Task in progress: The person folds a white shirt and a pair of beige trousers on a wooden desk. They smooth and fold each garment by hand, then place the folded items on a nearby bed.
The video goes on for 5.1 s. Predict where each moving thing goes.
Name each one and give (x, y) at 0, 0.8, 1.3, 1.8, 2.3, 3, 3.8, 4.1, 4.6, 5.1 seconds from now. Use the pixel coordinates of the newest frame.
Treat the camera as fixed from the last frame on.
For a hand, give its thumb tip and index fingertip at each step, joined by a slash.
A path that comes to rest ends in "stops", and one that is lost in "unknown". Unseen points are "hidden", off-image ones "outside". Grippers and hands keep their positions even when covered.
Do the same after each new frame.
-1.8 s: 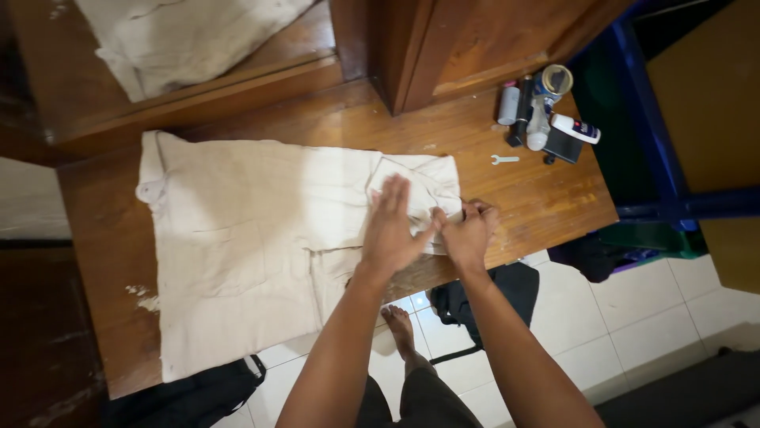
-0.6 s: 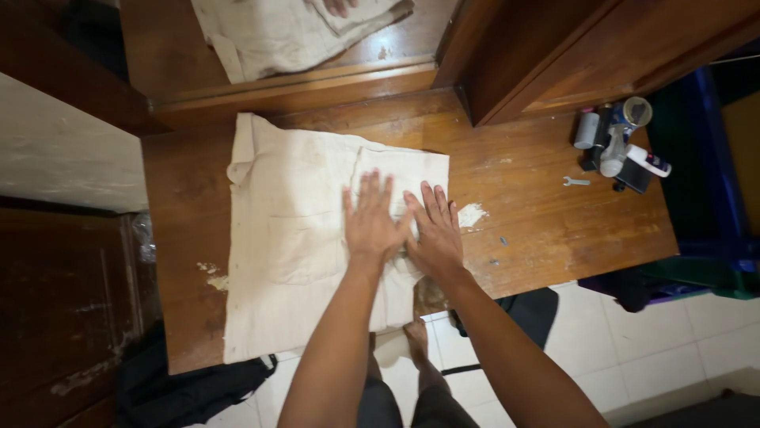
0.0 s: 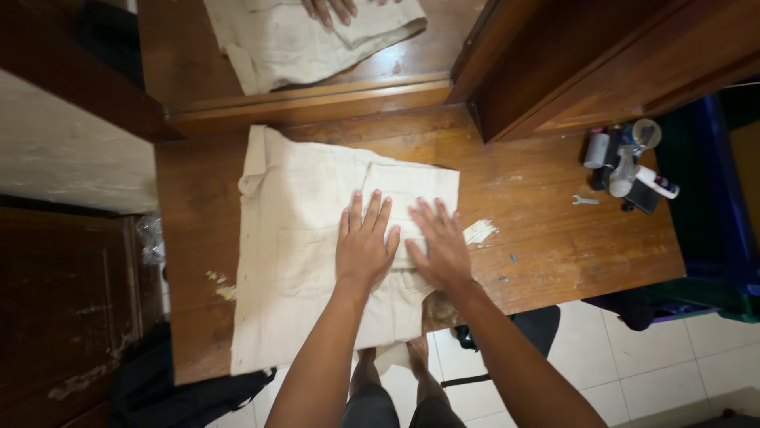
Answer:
white button-up shirt: (330, 252) (338, 238) (338, 253) (346, 255) (359, 264) (354, 274) (358, 218) (361, 211) (374, 214) (371, 212)
left hand: (396, 228)/(388, 198) (274, 352)/(213, 349) (294, 374)/(265, 353) (328, 374)/(327, 366) (324, 375)/(328, 365) (296, 329)/(318, 335) (376, 317)/(359, 285) (336, 283)/(338, 268) (324, 271)/(316, 267) (340, 290)/(336, 253)
right hand: (409, 241)/(412, 208) (442, 335)/(456, 321) (375, 354)/(379, 339) (394, 380)/(394, 360) (413, 367)/(410, 351) (430, 377)/(411, 359) (383, 280)/(396, 262) (362, 271)/(363, 242) (356, 224)/(354, 206) (333, 258)/(328, 227)

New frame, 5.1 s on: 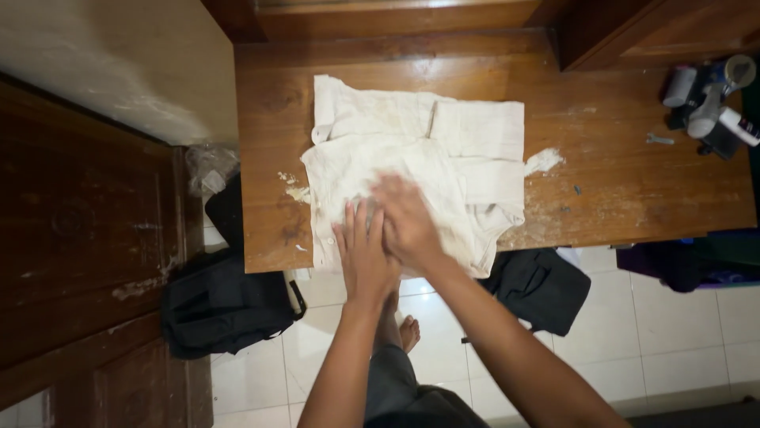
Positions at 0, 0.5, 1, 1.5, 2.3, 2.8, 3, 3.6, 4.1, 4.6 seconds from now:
white button-up shirt: (410, 176) (406, 189) (398, 199) (399, 198) (387, 217) (401, 213) (388, 209) (407, 209) (393, 227) (392, 228)
left hand: (384, 250)/(380, 213) (337, 219)/(289, 211) (329, 213)/(308, 210) (341, 239)/(307, 204) (332, 192)/(322, 185) (386, 153)/(371, 120) (397, 216)/(387, 183) (422, 272)/(411, 232) (373, 321)/(395, 282) (372, 313)/(389, 289)
right hand: (379, 217)/(374, 186) (437, 210)/(468, 193) (429, 228)/(435, 216) (420, 282)/(407, 264) (426, 227)/(425, 203) (465, 179)/(494, 148) (394, 222)/(395, 191) (426, 269)/(426, 234) (452, 322)/(445, 276) (472, 312)/(452, 289)

